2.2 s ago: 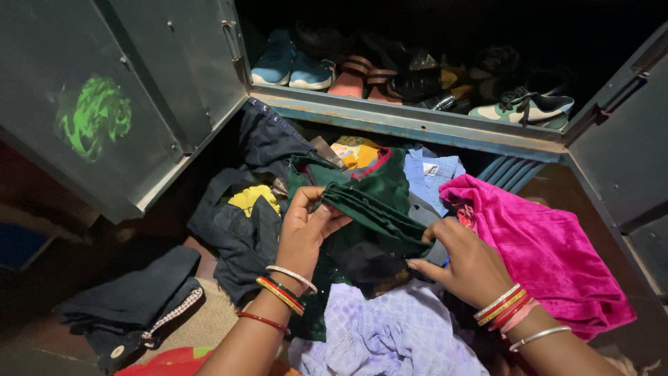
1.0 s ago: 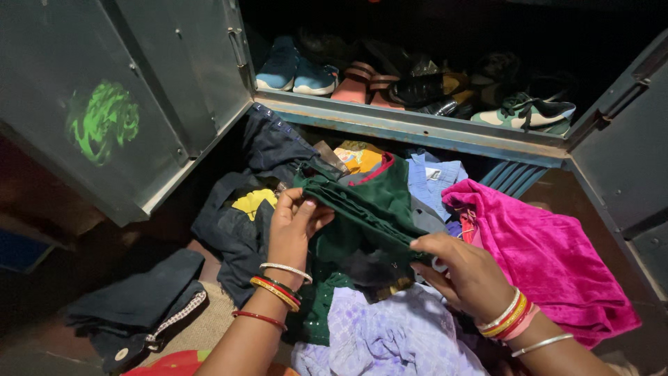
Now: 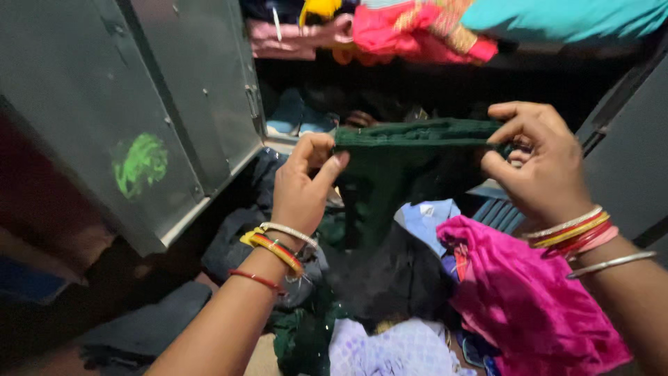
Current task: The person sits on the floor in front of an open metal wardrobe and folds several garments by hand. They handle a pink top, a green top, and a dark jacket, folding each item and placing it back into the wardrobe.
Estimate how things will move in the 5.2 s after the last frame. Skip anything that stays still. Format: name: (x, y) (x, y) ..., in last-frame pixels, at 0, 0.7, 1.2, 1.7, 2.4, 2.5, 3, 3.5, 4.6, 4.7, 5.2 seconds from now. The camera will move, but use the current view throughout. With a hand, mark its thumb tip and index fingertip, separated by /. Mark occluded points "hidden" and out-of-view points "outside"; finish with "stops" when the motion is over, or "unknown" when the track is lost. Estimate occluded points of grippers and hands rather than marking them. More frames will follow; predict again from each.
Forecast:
dark green top with red trim: (402, 172) (421, 172) (397, 119) (374, 193) (433, 170) (438, 173) (424, 216) (386, 221) (375, 278) stops
left hand: (342, 160)/(335, 156) (341, 107)/(331, 87) (314, 67)/(307, 54) (380, 115)/(375, 96) (387, 219)/(386, 193) (386, 233)/(380, 218) (361, 207)/(355, 213) (332, 242)/(343, 228) (310, 258)/(296, 246) (312, 257)/(299, 251) (300, 261)/(295, 258)
right hand: (487, 159)/(497, 149) (519, 88)/(530, 46) (483, 56)/(507, 32) (389, 124)/(386, 114) (434, 64)/(422, 50) (442, 65)/(434, 57) (474, 104)/(473, 113) (462, 221)/(459, 212) (432, 300)/(437, 294) (434, 302)/(439, 298) (447, 307)/(443, 288)

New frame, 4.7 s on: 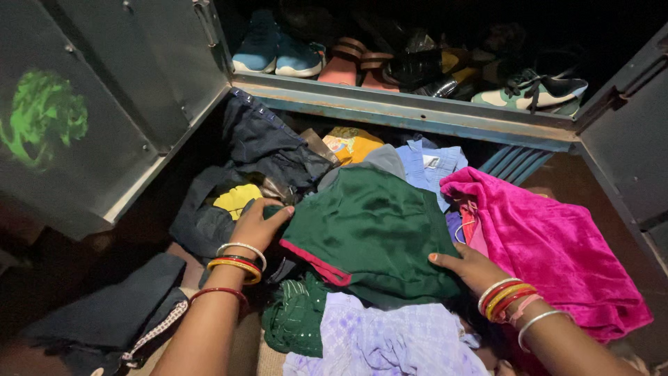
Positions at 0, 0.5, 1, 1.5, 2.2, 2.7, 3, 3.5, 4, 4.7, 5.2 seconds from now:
dark green top with red trim: (367, 232) (369, 232) (370, 235) (369, 231) (360, 230) (360, 231) (363, 231) (376, 220) (377, 225) (371, 228) (382, 217)
left hand: (292, 212)/(277, 204) (278, 217)/(272, 212) (279, 203)/(272, 197) (305, 219)/(303, 205) (279, 234)/(264, 217) (272, 212)/(260, 210) (269, 202)/(267, 214) (327, 213)/(338, 194) (336, 235)/(334, 192) (321, 216)/(328, 188) (349, 218)/(311, 161)
right hand: (435, 256)/(439, 250) (449, 260)/(444, 239) (442, 261)/(448, 230) (410, 268)/(399, 241) (430, 259)/(426, 238) (430, 261)/(425, 240) (430, 260)/(426, 241) (342, 251)/(343, 220) (371, 236)/(372, 231) (373, 234)/(383, 206) (363, 251)/(348, 208)

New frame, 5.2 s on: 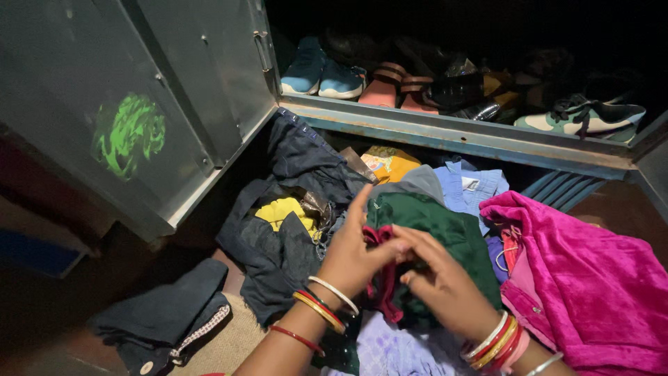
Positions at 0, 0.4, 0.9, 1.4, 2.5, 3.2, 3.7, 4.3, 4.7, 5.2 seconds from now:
dark green top with red trim: (430, 242) (408, 252) (374, 245) (416, 268) (440, 260) (587, 292) (595, 291) (595, 296) (611, 297) (636, 286)
left hand: (396, 241)/(363, 184) (332, 215)/(335, 205) (287, 182)/(288, 176) (397, 232)/(403, 216) (426, 298)/(447, 278) (402, 267)/(412, 248) (391, 257)/(400, 243) (387, 251)/(395, 237) (384, 251)/(390, 236) (299, 263)/(294, 231)
right hand: (408, 274)/(395, 231) (424, 262)/(415, 246) (420, 253)/(403, 235) (447, 257)/(434, 230) (439, 259)/(434, 242) (642, 284)/(647, 253) (564, 278)/(580, 248) (612, 285)/(604, 250) (624, 290)/(620, 254) (475, 264)/(477, 216)

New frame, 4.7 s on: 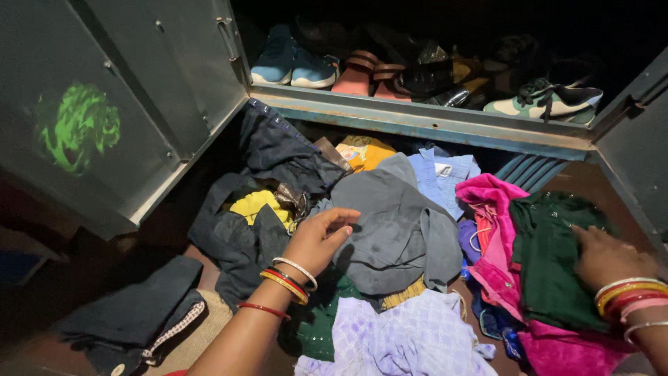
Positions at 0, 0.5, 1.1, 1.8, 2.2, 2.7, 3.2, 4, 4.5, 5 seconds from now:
dark green top with red trim: (564, 261) (559, 243) stops
dark buttoned jacket: (259, 190) (259, 190) (262, 201) (357, 201) (369, 197) (347, 203) (350, 213) (341, 207) (345, 201) (365, 217)
left hand: (350, 231)/(356, 216) (265, 248)/(259, 216) (277, 256)/(273, 206) (342, 254)/(341, 206) (306, 199)/(303, 188) (305, 192)/(305, 185) (338, 253)/(342, 227) (355, 236)/(368, 221) (375, 223)/(396, 200) (360, 210)/(377, 193)
right hand: (578, 255)/(576, 222) (437, 238)/(438, 191) (413, 237)/(404, 207) (446, 194)/(432, 198) (519, 170)/(511, 168) (447, 214)/(456, 189) (434, 233)/(426, 225) (415, 229)/(417, 200) (413, 219)/(405, 218) (445, 208)/(430, 203)

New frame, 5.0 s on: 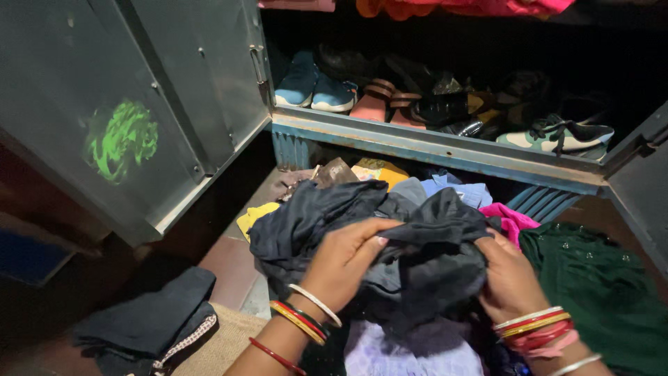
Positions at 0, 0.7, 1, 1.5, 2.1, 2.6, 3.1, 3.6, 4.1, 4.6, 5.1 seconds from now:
dark buttoned jacket: (386, 245) (409, 250) (400, 258) (385, 257) (431, 244) (399, 224) (375, 220) (377, 220) (397, 214) (398, 249) (382, 267)
left hand: (387, 239)/(403, 224) (331, 248)/(335, 228) (397, 289)/(402, 248) (420, 300)/(430, 247) (338, 255)/(332, 240) (220, 206)/(229, 181) (187, 205)/(175, 176) (205, 216)/(221, 213) (234, 186)/(235, 163) (290, 225)/(313, 206) (329, 233)/(323, 203)
right hand: (464, 241)/(449, 235) (512, 212)/(495, 221) (469, 247)/(451, 254) (463, 264)/(449, 266) (572, 186)/(548, 190) (516, 235)/(525, 198) (584, 234)/(569, 206) (559, 207)/(558, 180) (543, 225)/(540, 195) (505, 249)/(475, 203) (451, 278)/(437, 251)

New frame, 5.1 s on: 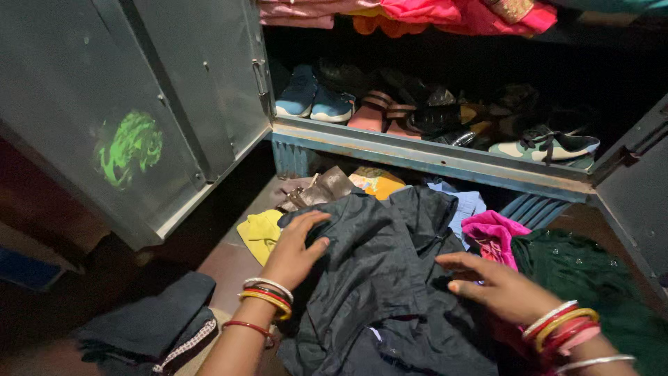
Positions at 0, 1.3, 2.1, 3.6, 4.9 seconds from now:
dark buttoned jacket: (381, 277) (362, 273) (367, 292) (354, 284) (404, 280)
left hand: (328, 243)/(323, 213) (266, 220)/(272, 192) (371, 253)/(362, 218) (337, 236)/(344, 244) (372, 186)/(374, 168)
right hand: (448, 287)/(434, 260) (425, 304)/(412, 289) (412, 275)/(402, 259) (422, 293)/(418, 303) (533, 250)/(529, 247)

